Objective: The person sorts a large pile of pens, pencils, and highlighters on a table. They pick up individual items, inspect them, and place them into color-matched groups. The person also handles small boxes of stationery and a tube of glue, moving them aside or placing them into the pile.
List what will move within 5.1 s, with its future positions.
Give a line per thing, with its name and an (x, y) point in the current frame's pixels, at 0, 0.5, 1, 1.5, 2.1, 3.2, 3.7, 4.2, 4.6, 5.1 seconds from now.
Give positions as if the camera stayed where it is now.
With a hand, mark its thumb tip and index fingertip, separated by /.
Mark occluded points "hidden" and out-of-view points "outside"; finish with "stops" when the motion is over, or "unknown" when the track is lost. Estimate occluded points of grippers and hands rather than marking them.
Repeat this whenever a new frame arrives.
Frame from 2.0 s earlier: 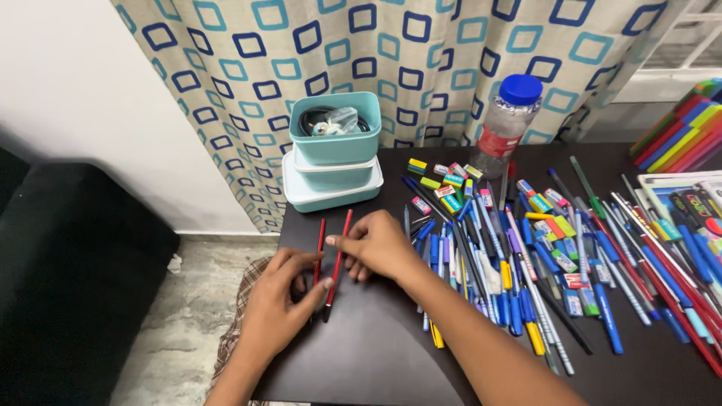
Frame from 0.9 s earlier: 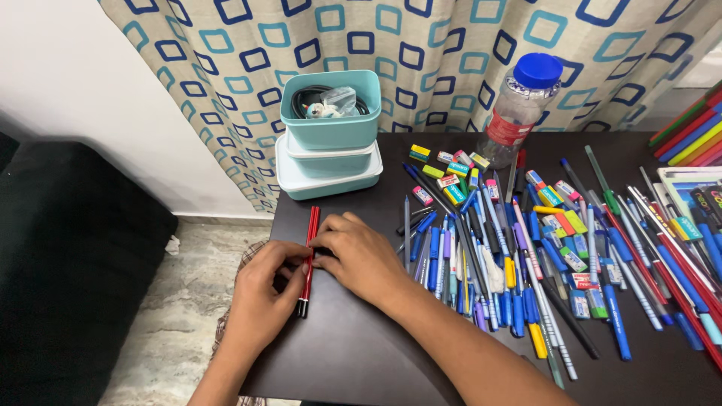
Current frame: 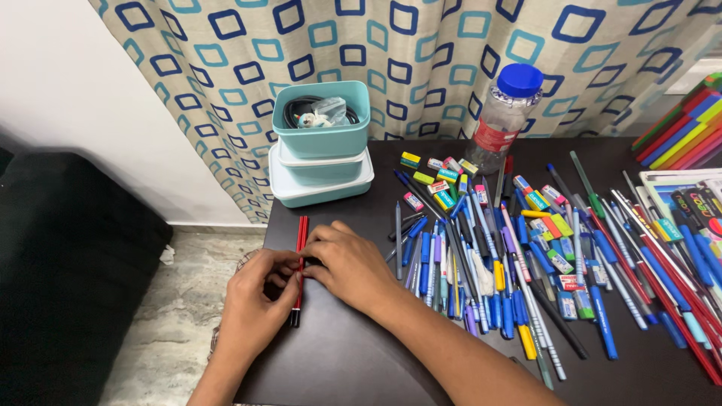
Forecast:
red pencil with black end: hidden hidden hidden hidden hidden hidden (395, 254) (280, 276) (286, 278) (288, 272)
red pencil with black end: hidden hidden hidden hidden hidden hidden (606, 289) (353, 275) (301, 287) (299, 279)
left hand: (297, 277)/(294, 259) (349, 246)/(349, 225) (602, 239)/(607, 221) (658, 260)/(659, 262) (641, 270)/(643, 268) outside (425, 219)/(421, 206) (285, 235)/(278, 226) (290, 244)/(280, 232) (308, 342)/(288, 269)
right hand: (307, 274)/(306, 257) (363, 235)/(364, 215) outside (707, 333)/outside (685, 322)/(703, 320) (716, 312)/outside (591, 285)/(571, 259) (345, 255)/(352, 245) (317, 264)/(323, 236) (316, 297)/(312, 276)

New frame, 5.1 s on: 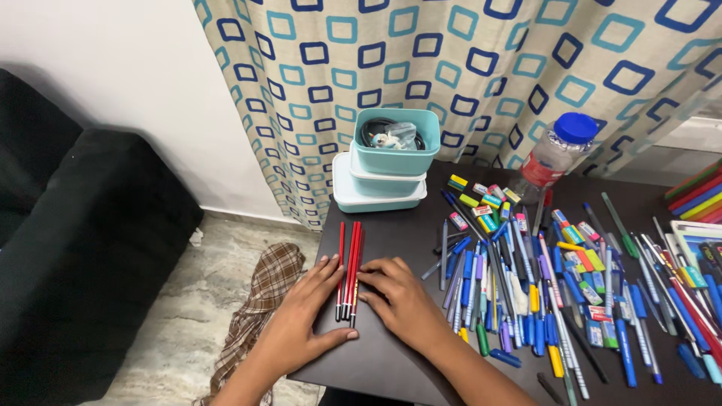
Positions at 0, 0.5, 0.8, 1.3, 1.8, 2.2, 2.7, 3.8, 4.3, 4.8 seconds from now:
red pencil with black end: hidden hidden hidden hidden hidden hidden hidden (707, 302) (557, 285) (322, 272)
left hand: (355, 336)/(342, 268) (356, 336)/(346, 275) (355, 337)/(348, 275) (355, 338)/(351, 288) (354, 338)/(352, 294) (354, 339)/(349, 290) (427, 325)/(430, 278) (609, 306)/(619, 289) (521, 298)/(533, 278) (324, 276)/(320, 262)
right hand: (364, 297)/(361, 276) (363, 298)/(361, 276) (363, 299)/(360, 278) (362, 300)/(360, 277) (361, 300)/(358, 279) (363, 298)/(360, 277) (576, 290)/(578, 267) outside (572, 296)/(576, 286) (689, 262)/(694, 249)

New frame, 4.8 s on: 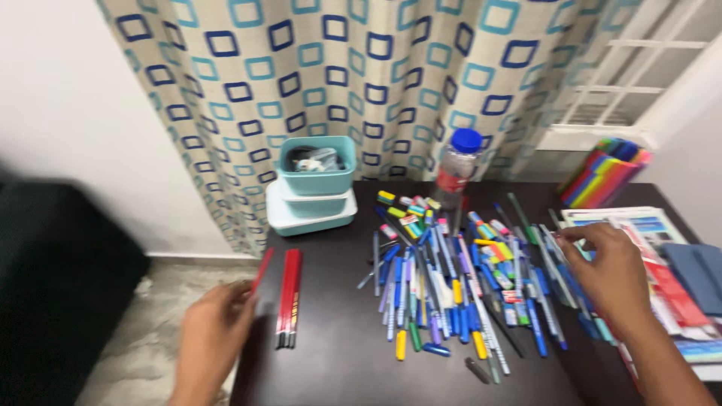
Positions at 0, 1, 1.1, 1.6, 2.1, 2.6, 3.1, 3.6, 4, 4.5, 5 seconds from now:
red pencil with black end: (252, 293) (262, 313) (262, 313) (263, 311) (270, 312) (271, 319) (268, 311) (266, 312) (273, 302) (278, 296) (279, 294)
red pencil with black end: hidden hidden hidden hidden hidden hidden (330, 300) (311, 293) (300, 293) stops
left hand: (253, 297)/(250, 285) (267, 315)/(260, 304) (264, 316)/(260, 302) (266, 313)/(262, 300) (269, 312)/(268, 297) (267, 312)/(270, 296) (264, 348)/(261, 316) (263, 371)/(261, 333) (273, 356)/(270, 321) (277, 352)/(274, 319) (279, 349)/(276, 317)
right hand: (562, 245)/(566, 234) (574, 272)/(583, 272) (578, 278)/(588, 278) (590, 291)/(595, 289) (586, 293)/(598, 293) (519, 261)/(519, 253) (333, 255)/(342, 264) (322, 287)/(321, 268) (304, 330)/(305, 297) stops

